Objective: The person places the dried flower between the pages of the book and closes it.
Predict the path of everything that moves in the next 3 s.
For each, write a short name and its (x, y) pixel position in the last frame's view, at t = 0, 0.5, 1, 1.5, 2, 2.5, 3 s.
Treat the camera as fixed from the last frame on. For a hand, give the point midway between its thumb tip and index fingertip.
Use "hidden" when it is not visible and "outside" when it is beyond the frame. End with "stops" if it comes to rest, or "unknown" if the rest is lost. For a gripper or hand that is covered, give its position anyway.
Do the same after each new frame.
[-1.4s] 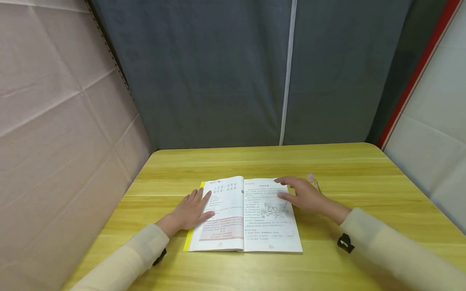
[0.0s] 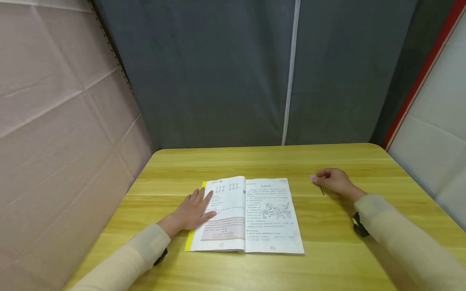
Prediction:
pink dried flower: (317, 183) (316, 182) (318, 182) (317, 178) (309, 177) (293, 179) (274, 187)
right hand: (316, 178) (316, 180) (318, 181) (316, 176) (306, 173) (292, 174) (273, 184)

